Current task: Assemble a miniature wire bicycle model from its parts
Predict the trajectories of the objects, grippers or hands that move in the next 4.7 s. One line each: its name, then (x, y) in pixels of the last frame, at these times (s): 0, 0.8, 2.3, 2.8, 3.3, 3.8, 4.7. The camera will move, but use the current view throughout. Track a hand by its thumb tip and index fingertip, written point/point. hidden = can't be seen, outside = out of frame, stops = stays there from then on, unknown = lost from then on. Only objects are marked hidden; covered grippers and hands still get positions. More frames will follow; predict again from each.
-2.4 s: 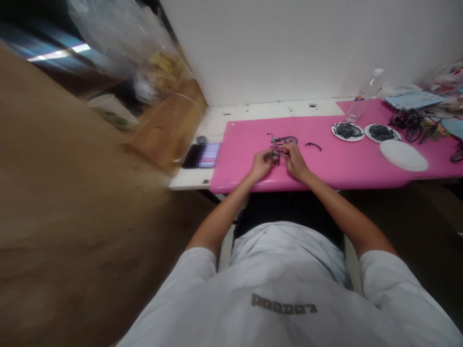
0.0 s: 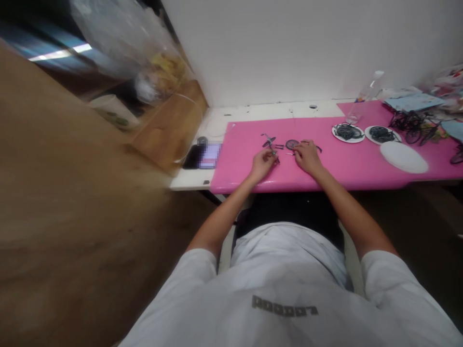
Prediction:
curved black mudguard: (318, 147) (318, 147) (318, 147) (318, 147) (315, 146) (313, 145) (288, 149)
left hand: (280, 154)/(277, 152) (276, 156)/(275, 152) (278, 153)/(276, 154) (277, 155)/(277, 154) (278, 154)/(276, 155) (277, 154)/(278, 154) (272, 146)/(271, 143)
right hand: (296, 152)/(290, 150) (278, 159)/(279, 155) (279, 155)/(281, 155) (277, 158)/(281, 157) (293, 145)/(293, 145) (311, 145)/(315, 147) (289, 152)/(290, 148)

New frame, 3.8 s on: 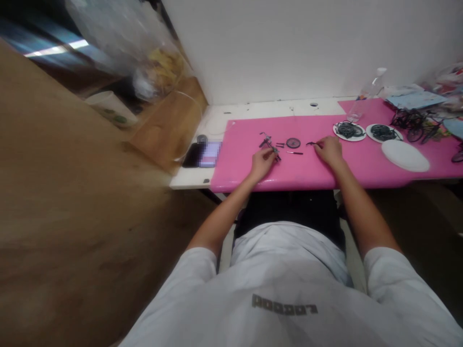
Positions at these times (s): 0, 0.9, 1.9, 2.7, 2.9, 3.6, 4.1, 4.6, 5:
curved black mudguard: (314, 144) (288, 147) (287, 153) (290, 149) (290, 149) (287, 154) (284, 155) (284, 155) (280, 158)
left hand: (277, 152)/(278, 152) (272, 145)/(272, 141) (279, 147)/(278, 146) (281, 148)/(280, 149) (282, 149)/(281, 148) (280, 149)/(279, 149) (280, 150)/(278, 149) (280, 148)/(281, 146) (280, 151)/(281, 143)
right hand: (312, 144)/(315, 145) (290, 150)/(290, 146) (280, 156)/(280, 157) (283, 151)/(281, 151) (283, 151)/(281, 151) (278, 154)/(277, 155) (277, 156)/(275, 152) stops

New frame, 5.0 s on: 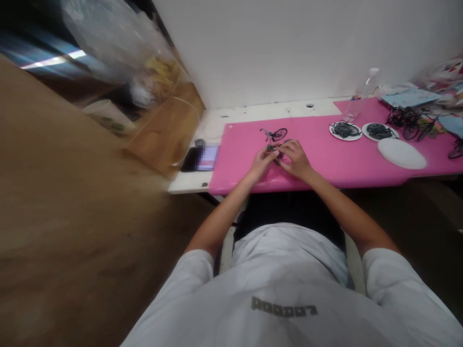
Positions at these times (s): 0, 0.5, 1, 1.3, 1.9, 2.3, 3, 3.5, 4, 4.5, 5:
right hand: (276, 157)/(271, 151) (290, 150)/(283, 145) unknown

